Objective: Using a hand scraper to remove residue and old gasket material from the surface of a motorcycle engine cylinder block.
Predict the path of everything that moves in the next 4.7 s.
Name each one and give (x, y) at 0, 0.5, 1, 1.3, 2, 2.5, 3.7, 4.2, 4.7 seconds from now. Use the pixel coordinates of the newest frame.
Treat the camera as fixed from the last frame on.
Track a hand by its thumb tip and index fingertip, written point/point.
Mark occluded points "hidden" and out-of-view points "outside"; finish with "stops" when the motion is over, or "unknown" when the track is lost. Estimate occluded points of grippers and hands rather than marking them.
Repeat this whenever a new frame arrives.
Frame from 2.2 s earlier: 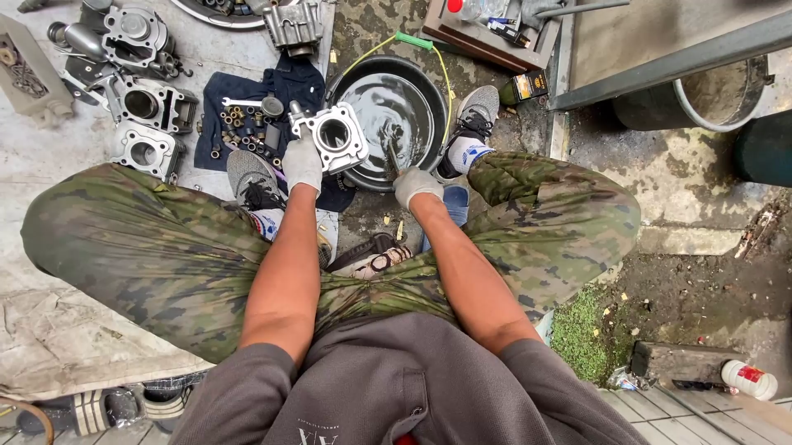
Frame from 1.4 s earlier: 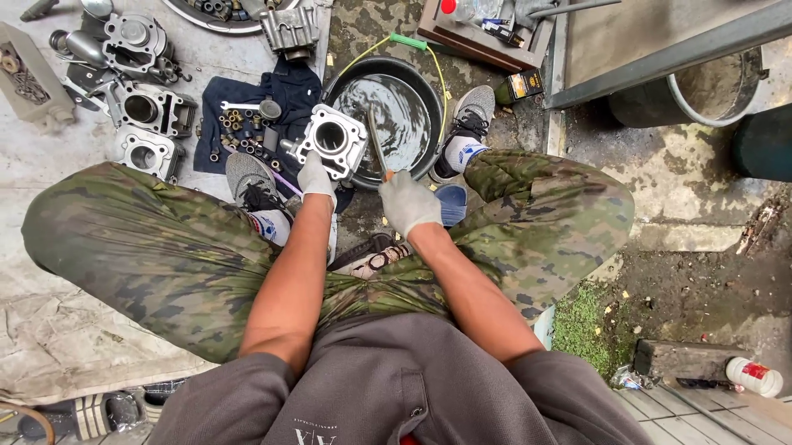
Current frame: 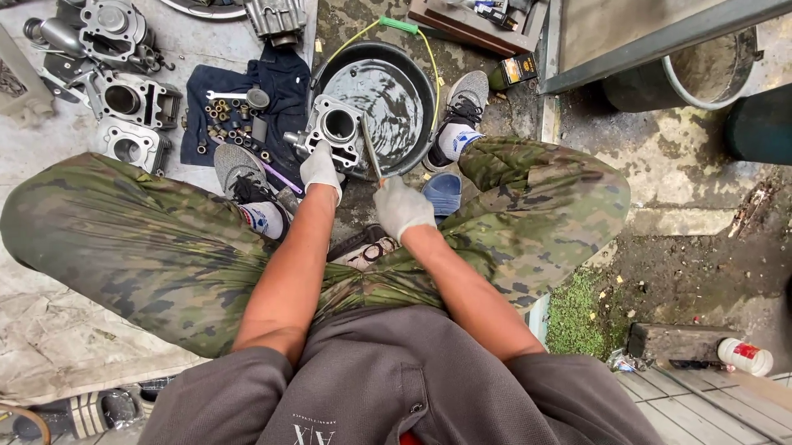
silver engine cylinder block: (337, 129) (334, 134) (334, 131) (333, 132) (334, 133) (334, 132) (340, 142) (331, 146) (333, 147)
long wire brush with orange handle: (371, 153) (365, 174) (370, 166) (366, 174) (366, 174) (379, 154) (378, 123) (367, 144) (370, 149)
left hand: (329, 146)/(327, 153) (326, 147)/(324, 156) (326, 147)/(322, 155) (326, 145)/(322, 154) (325, 145)/(321, 155) (325, 147)/(321, 155) (327, 149)/(320, 158) (318, 153)/(307, 157) (313, 160)/(314, 162)
right hand: (379, 190)/(391, 195) (380, 214)/(386, 218) (376, 202)/(390, 213) (377, 209)/(389, 217) (379, 216)/(387, 220) (399, 194)/(407, 197) (401, 173)/(401, 172) (390, 185)/(392, 187) (392, 185)/(395, 192)

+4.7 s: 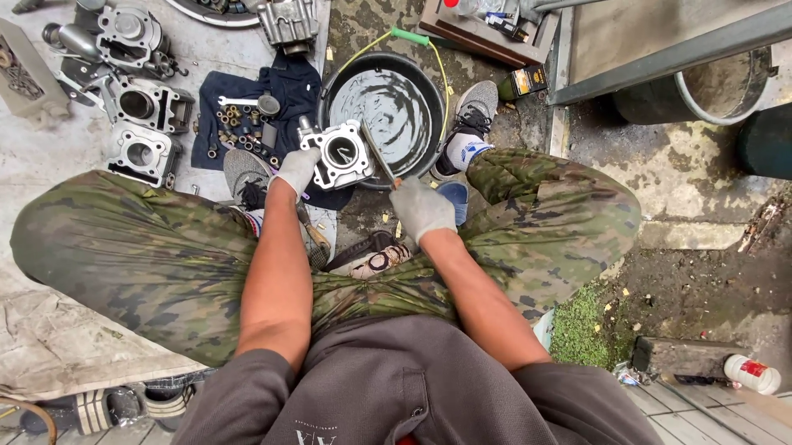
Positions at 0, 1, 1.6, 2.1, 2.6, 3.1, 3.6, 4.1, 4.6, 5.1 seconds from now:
long wire brush with orange handle: (379, 156) (373, 137) (376, 146) (380, 157) (381, 152) (371, 138) (367, 128) (369, 136) (372, 148) (375, 156)
right hand: (399, 192)/(402, 198) (393, 177)/(399, 183) (399, 189)/(404, 196) (403, 190)/(408, 196) (404, 193)/(405, 198) (393, 176)/(391, 180) (394, 177)/(395, 180) (397, 178)/(393, 183) (401, 192)/(401, 195) (408, 204)/(407, 207)

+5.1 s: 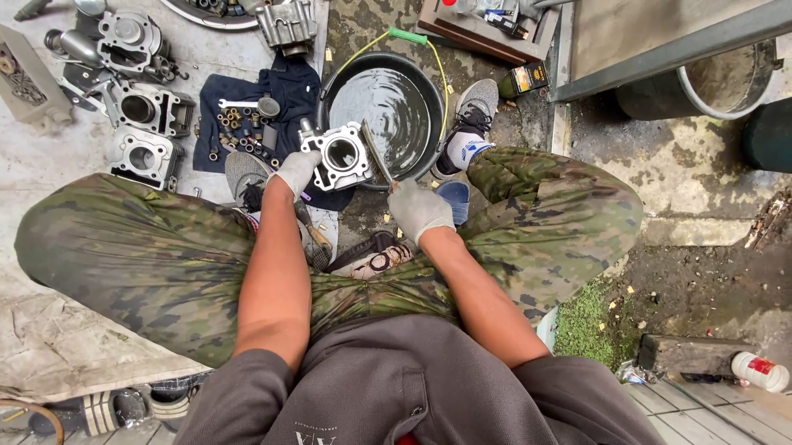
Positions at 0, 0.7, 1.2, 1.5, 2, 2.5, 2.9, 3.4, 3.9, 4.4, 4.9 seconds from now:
long wire brush with orange handle: (377, 156) (368, 131) (372, 151) (366, 128) (377, 150) (376, 156) (375, 154) (378, 155) (375, 154) (377, 155) (368, 145)
right hand: (410, 203)/(409, 207) (396, 181)/(396, 181) (390, 189)/(401, 198) (385, 171)/(394, 177) (394, 190)/(407, 198) (401, 194)/(407, 200) (404, 194)/(406, 200) (396, 185)/(410, 196) (412, 192)/(418, 193) (403, 187)/(414, 194) (396, 186)/(400, 194)

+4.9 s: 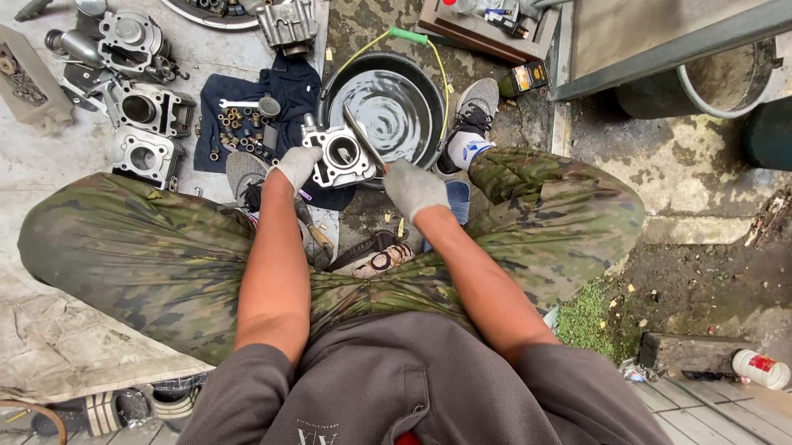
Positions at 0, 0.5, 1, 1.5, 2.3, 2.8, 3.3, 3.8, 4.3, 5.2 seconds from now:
silver engine cylinder block: (342, 153) (341, 153) (338, 146) (339, 146) (336, 143) (339, 139) (347, 140) (353, 140) (324, 138) (341, 137)
long wire brush with orange handle: (365, 141) (358, 124) (360, 123) (367, 141) (364, 125) (375, 119) (376, 137) (377, 126) (356, 139) (370, 122)
left hand: (326, 157)/(319, 161) (323, 160)/(318, 164) (323, 166)/(322, 164) (326, 157)/(322, 162) (330, 153)/(325, 157) (330, 144)/(315, 151) (337, 150)/(327, 159) (345, 153)/(336, 163) (321, 150)/(320, 161) (341, 158)/(336, 166)
right hand: (394, 182)/(397, 190) (389, 167)/(390, 172) (381, 164)/(389, 172) (395, 186)/(395, 191) (388, 170)/(390, 173) (388, 159)/(391, 161) (381, 171)/(394, 184) (381, 161)/(391, 171) (364, 179)/(377, 185) (377, 161)/(386, 169)

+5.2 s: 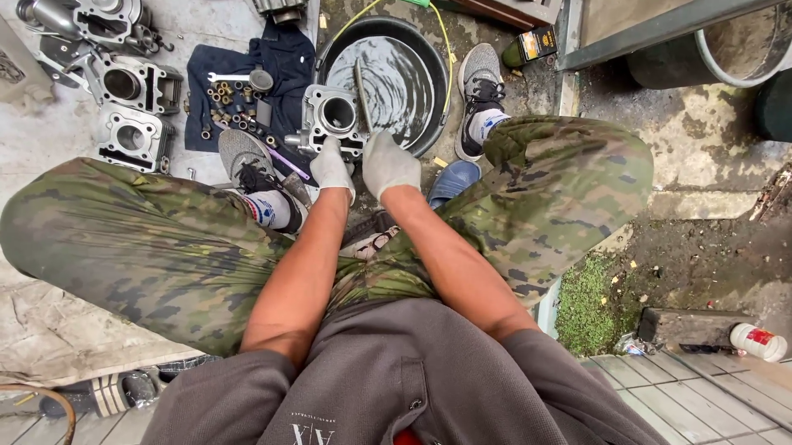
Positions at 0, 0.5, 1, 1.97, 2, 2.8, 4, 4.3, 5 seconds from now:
right hand: (372, 143)/(382, 151) (370, 142)/(383, 152) (370, 148)/(380, 156) (372, 146)/(381, 158) (371, 150)/(380, 162) (367, 157)/(380, 168) (373, 147)/(382, 156) (374, 144)/(385, 150) (368, 150)/(374, 157)

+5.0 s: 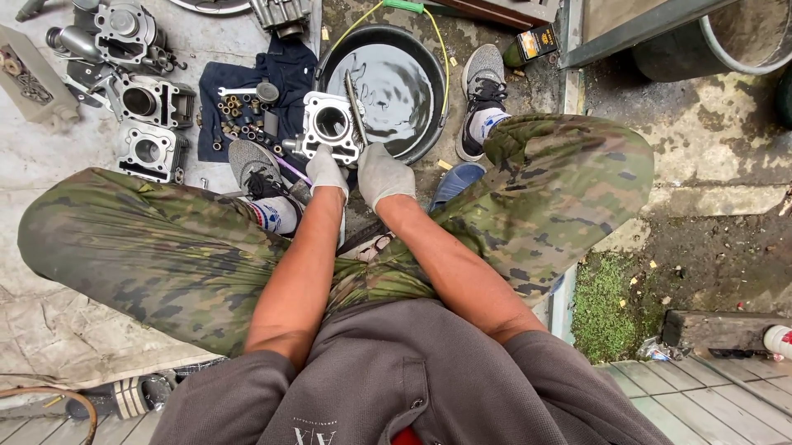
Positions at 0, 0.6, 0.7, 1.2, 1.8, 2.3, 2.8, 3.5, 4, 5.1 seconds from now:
left hand: (330, 139)/(328, 148) (328, 146)/(327, 155) (330, 147)/(329, 156) (328, 146)/(326, 155) (326, 145)/(323, 153) (324, 145)/(315, 153) (325, 142)/(309, 150) (312, 144)/(299, 149) (319, 142)/(304, 141) (309, 139)/(299, 138)

